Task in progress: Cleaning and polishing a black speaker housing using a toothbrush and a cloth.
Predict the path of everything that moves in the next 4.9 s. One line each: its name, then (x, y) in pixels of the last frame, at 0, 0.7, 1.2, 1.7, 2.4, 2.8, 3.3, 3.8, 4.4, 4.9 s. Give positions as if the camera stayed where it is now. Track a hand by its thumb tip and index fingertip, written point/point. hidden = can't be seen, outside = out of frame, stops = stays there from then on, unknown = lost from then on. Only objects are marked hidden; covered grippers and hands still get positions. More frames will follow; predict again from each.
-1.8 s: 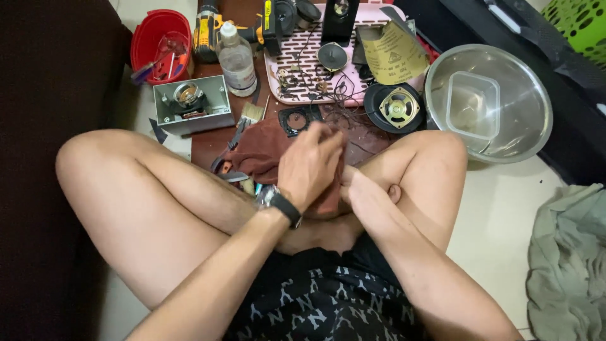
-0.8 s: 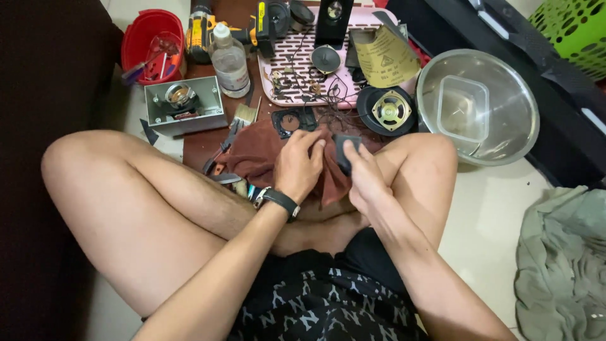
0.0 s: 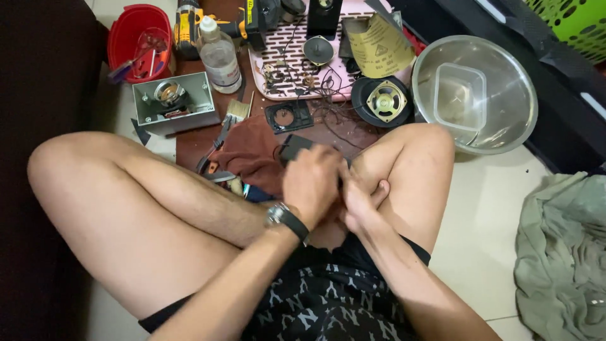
reddish-brown cloth: (258, 156) (245, 148) (246, 149) (248, 149) (257, 160) (258, 157) (264, 154) (255, 147) (258, 161) (250, 150)
black speaker housing: (307, 156) (317, 164) (320, 163) (318, 162) (305, 159) (314, 160) (318, 162) (319, 154) (301, 153) (320, 154)
left hand: (338, 163)/(340, 161) (287, 152)/(284, 149) (292, 150)/(291, 148) (291, 158)/(291, 156) (335, 164)/(333, 162) (322, 170)/(324, 166) (209, 123)/(255, 121) (249, 159)/(230, 138) (345, 171)/(338, 147) (301, 156)/(306, 149)
right hand: (342, 163)/(332, 161) (344, 161)/(337, 153) (346, 158)/(337, 152) (347, 154)/(343, 152) (335, 159)/(339, 163) (346, 161)/(341, 159) (343, 155)/(338, 151) (353, 146)/(336, 145) (350, 167)/(340, 166) (349, 156)/(337, 165)

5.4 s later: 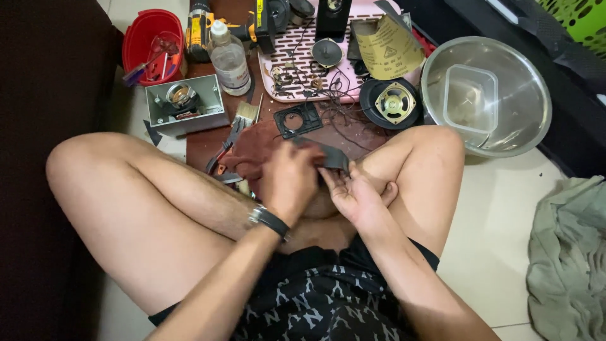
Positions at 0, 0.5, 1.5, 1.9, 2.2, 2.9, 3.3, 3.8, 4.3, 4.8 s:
reddish-brown cloth: (258, 154) (259, 161) (248, 161) (252, 161) (258, 161) (256, 159) (256, 160) (262, 168) (275, 174) (279, 186)
black speaker housing: (324, 155) (315, 155) (322, 165) (325, 165) (303, 158) (326, 166) (324, 164) (298, 159) (298, 153) (301, 163)
left hand: (314, 166)/(313, 157) (321, 177)/(333, 166) (304, 168)/(313, 159) (316, 165)/(324, 157) (333, 167)/(347, 162) (322, 159)/(316, 149) (309, 148)/(299, 140) (286, 152)/(279, 140) (287, 140)/(279, 135) (300, 146)/(293, 136)
right hand: (358, 162)/(345, 168) (356, 165)/(343, 171) (345, 161)/(326, 164) (343, 161)/(325, 165) (347, 164)/(330, 167) (343, 159)/(326, 162) (348, 156)/(326, 179) (294, 178)/(309, 138) (282, 179)/(300, 130) (287, 189)/(305, 138)

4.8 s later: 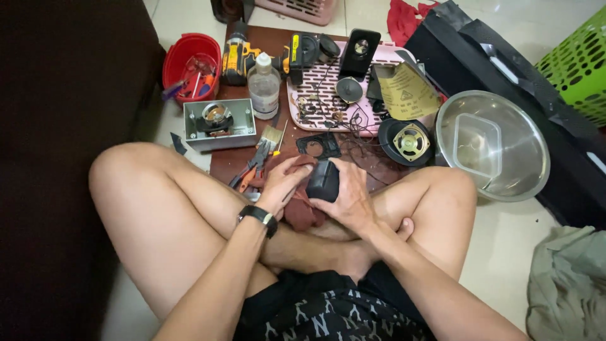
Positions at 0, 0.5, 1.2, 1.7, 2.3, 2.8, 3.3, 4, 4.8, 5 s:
reddish-brown cloth: (297, 201) (297, 195) (297, 205) (299, 198) (300, 195) (297, 189) (298, 193) (299, 186) (299, 192) (297, 192)
black speaker housing: (323, 181) (327, 190) (329, 184) (342, 187) (332, 210) (330, 207) (324, 206) (327, 206) (324, 195) (323, 199)
left hand: (322, 165)/(314, 155) (319, 162)/(313, 167) (312, 187)/(312, 171) (310, 175)/(295, 161) (312, 180)/(306, 174) (307, 182)/(300, 176) (299, 186)/(293, 181) (303, 188)/(291, 188) (307, 188)/(297, 169) (313, 193)/(296, 175)
right hand: (307, 204)/(329, 159) (313, 212)/(338, 169) (318, 209)/(344, 168) (360, 164)/(334, 179) (334, 173)/(324, 192) (336, 175)/(320, 195) (332, 171)/(324, 195) (330, 171)/(323, 198) (332, 169)/(320, 192) (325, 170)/(318, 197)

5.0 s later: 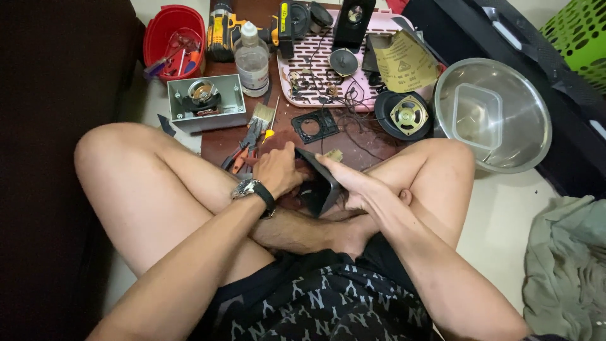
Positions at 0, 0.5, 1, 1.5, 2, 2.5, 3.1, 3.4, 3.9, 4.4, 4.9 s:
reddish-brown cloth: (290, 176) (288, 168) (285, 168) (284, 163) (290, 169) (285, 169) (284, 175) (282, 177) (282, 171) (209, 125) (214, 128)
black speaker housing: (317, 182) (320, 177) (320, 177) (320, 172) (324, 168) (328, 156) (320, 172) (318, 180) (319, 172) (326, 150) (305, 173)
left hand: (306, 176)/(288, 158) (299, 175)/(291, 151) (300, 173)/(293, 153) (305, 162)/(299, 131) (313, 162)/(302, 164) (305, 160)/(294, 162) (278, 133)/(275, 137) (296, 159)/(284, 159) (295, 158)/(289, 150) (250, 114)/(238, 110) (305, 159)/(303, 169)
right hand: (318, 152)/(313, 180) (323, 153)/(316, 177) (324, 156)/(316, 178) (328, 141)/(330, 160) (343, 146)/(337, 151) (348, 141)/(325, 149) (339, 147)/(319, 168) (324, 150)/(322, 160) (330, 142)/(339, 150) (325, 141)/(338, 138) (314, 157)/(321, 151)

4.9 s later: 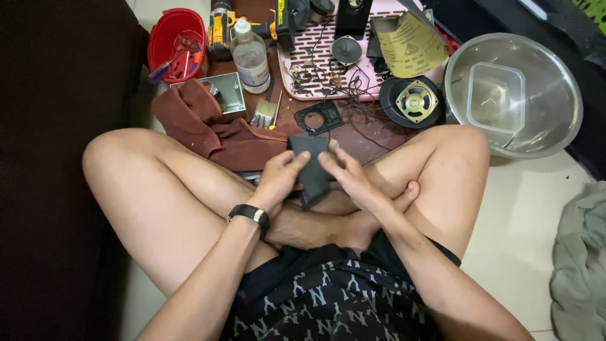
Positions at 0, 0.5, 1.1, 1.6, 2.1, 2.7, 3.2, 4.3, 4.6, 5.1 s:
reddish-brown cloth: (216, 129) (202, 127) (192, 126) stops
black speaker housing: (311, 169) (343, 134) (343, 142) (351, 127) (347, 118) (352, 122) (352, 122) (352, 122) (352, 122) (360, 116)
black faceplate with round hole: (318, 117) (318, 117) (318, 117) (308, 135) (306, 135) (317, 146) (322, 152) (312, 142) (309, 144) (307, 145)
left hand: (309, 154)/(308, 164) (265, 157)/(270, 151) (294, 136)/(292, 135) (298, 155)/(295, 145) (286, 138)/(286, 137) (299, 152)/(297, 147) (302, 154)/(299, 149) (299, 153)/(292, 151) (293, 152)/(289, 150) (293, 154)/(289, 151)
right hand: (317, 152)/(327, 145) (362, 114)/(356, 129) (375, 100)/(364, 125) (370, 126)/(369, 119) (346, 129)/(350, 122) (345, 131)/(340, 143) (353, 127)/(346, 142) (338, 144)/(336, 147) (340, 142)/(333, 148) (333, 122)/(325, 135)

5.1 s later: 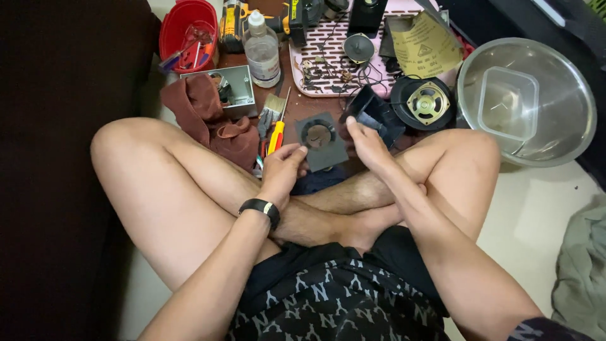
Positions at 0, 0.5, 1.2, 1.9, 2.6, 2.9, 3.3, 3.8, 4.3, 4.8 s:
black faceplate with round hole: (320, 141) (323, 152) (326, 143) (323, 153) (322, 157) (322, 155) (321, 140) stops
white and teal toothbrush: hidden (270, 181) (301, 122) (290, 145) (281, 149) (284, 162) (273, 112) (438, 130) (505, 118) (487, 125)
left hand: (305, 150)/(300, 147) (267, 146)/(262, 144) (301, 150)/(299, 152) (271, 145)/(276, 145) (266, 148)/(272, 146) (267, 155)/(274, 154) (255, 131)/(262, 123) (424, 159)/(424, 146) (515, 162)/(516, 147) (495, 178)/(505, 154)
right hand: (348, 120)/(338, 132) (325, 151)/(336, 142) (335, 150)/(329, 152) (325, 180)/(337, 146) (330, 181)/(334, 147) (330, 181)/(334, 146) (326, 180)/(334, 145) (426, 142)/(415, 143) (500, 124)/(494, 135) (498, 138)/(492, 144)

